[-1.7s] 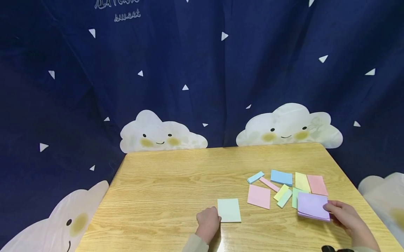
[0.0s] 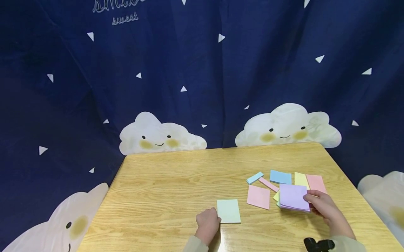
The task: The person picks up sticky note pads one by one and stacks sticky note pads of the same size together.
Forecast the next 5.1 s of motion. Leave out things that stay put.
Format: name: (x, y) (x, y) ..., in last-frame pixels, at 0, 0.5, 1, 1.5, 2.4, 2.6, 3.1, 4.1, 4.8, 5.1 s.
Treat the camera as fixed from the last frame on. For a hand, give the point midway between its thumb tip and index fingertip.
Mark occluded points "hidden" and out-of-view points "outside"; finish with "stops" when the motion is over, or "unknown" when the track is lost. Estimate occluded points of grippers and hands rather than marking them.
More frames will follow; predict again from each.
purple square sticky note pad: (294, 197) (291, 196) (288, 195) (284, 194) (270, 191) (267, 192) (265, 193) (249, 197) (236, 201) (231, 205)
right hand: (307, 194) (304, 192) (300, 192) (296, 191) (281, 188) (278, 188) (275, 189) (258, 193) (245, 198) (240, 202)

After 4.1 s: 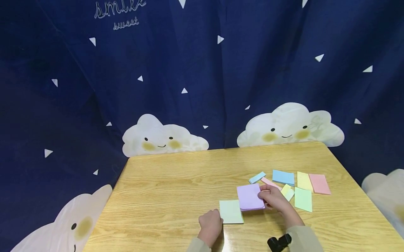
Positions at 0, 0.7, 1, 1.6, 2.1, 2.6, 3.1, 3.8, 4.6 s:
purple square sticky note pad: (251, 197) (237, 201) (233, 205) (231, 209) stops
right hand: (259, 193) (246, 198) (242, 202) (240, 206) (243, 206) (253, 199) (263, 196) (281, 194) (302, 197)

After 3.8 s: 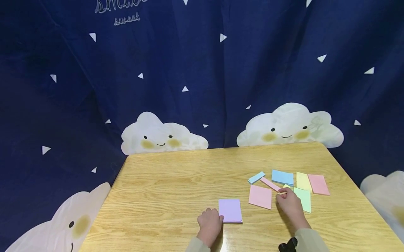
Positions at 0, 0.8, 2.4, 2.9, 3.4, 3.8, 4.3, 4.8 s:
green rectangular sticky note pad: (303, 200) (303, 200) (301, 200) (302, 201) (308, 203) (311, 206) (308, 207) (299, 208)
right hand: (281, 194) (301, 197) (307, 204) (307, 205) (316, 204) (317, 206) (315, 206) (307, 204)

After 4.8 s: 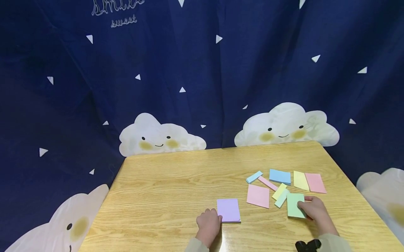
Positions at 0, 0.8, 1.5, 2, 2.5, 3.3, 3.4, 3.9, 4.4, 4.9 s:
green rectangular sticky note pad: (296, 206) (284, 210) (270, 216) (263, 220) (261, 222) stops
right hand: (304, 202) (291, 206) (275, 213) (268, 217) (267, 219) (269, 219) (270, 217) (285, 202) (293, 196) (287, 204)

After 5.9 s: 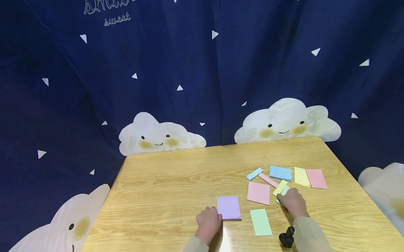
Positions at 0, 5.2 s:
narrow pale green sticky note pad: (283, 194) (291, 222)
right hand: (284, 200) (296, 218)

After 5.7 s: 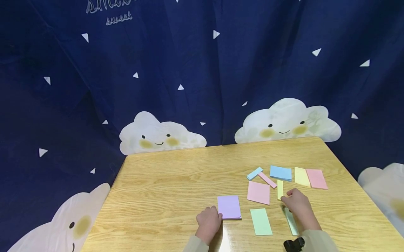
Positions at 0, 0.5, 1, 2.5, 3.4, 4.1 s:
right hand: (287, 197) (273, 199) (267, 197) (266, 200) (269, 196) (270, 195)

